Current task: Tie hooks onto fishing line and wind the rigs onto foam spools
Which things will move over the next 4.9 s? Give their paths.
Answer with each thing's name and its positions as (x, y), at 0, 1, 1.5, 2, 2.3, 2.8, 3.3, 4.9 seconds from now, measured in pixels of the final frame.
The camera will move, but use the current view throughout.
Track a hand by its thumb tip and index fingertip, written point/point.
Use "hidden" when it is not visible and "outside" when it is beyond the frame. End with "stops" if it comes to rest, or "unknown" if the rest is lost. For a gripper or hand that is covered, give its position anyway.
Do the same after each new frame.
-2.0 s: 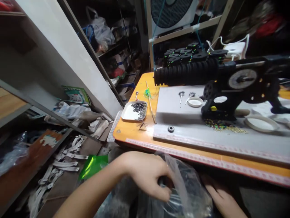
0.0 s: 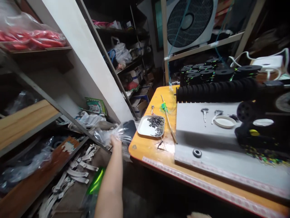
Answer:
clear plastic bag of black foam: (117, 133) (138, 126) stops
small black round nut: (197, 153) (197, 154) (166, 101) hidden hidden hidden hidden hidden
row of black foam spools: (215, 92) (215, 92) (215, 92) (215, 92) (204, 91) (201, 93) (206, 90) (211, 88)
left hand: (113, 129)/(113, 128) (195, 160)/(206, 148) (171, 95)/(168, 95) (179, 90)/(174, 92) (179, 90)/(173, 92) (178, 91)/(173, 93) (177, 83)/(176, 85) (180, 82)/(180, 76)

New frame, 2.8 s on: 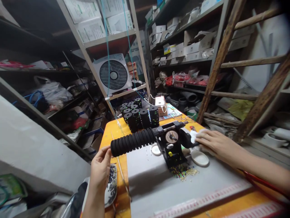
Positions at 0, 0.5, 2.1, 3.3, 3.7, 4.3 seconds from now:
left hand: (112, 149)/(111, 147) (110, 140)/(112, 138) (110, 143)/(110, 134) (109, 142)/(111, 139) (111, 143)/(110, 136) (112, 145)/(108, 139)
right hand: (196, 142)/(193, 140) (209, 152)/(202, 144) (204, 134)/(202, 130) (189, 170)/(188, 171) (185, 167)/(183, 168) (195, 167)/(194, 164)

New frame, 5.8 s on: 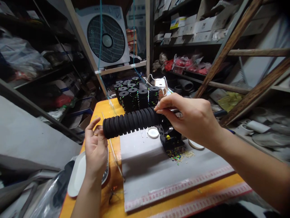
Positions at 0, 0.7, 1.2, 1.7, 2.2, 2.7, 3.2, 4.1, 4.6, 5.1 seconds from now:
green-headed pin: hidden hidden (177, 157) (153, 111) (150, 111) (153, 114) stops
green-headed pin: hidden hidden hidden hidden hidden hidden hidden hidden (158, 157) (150, 113)
right hand: (162, 109)/(161, 111) (182, 164)/(184, 167) (182, 157)/(177, 157) (160, 110)/(155, 110) (162, 113)/(150, 116) (171, 134)/(161, 131) (173, 159)/(171, 162) (172, 159)/(170, 161) (165, 158)/(159, 161) (153, 112)/(150, 116)

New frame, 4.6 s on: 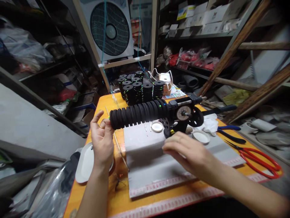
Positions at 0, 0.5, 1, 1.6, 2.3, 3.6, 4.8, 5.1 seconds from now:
green-headed pin: (163, 149) (157, 105) (155, 107) stops
right hand: (170, 149)/(165, 152) (162, 103)/(158, 107) (160, 104)/(155, 109) (176, 151)/(177, 152) (157, 104)/(153, 105) (180, 152)/(179, 154) (155, 108)/(148, 114) (159, 123)/(152, 125)

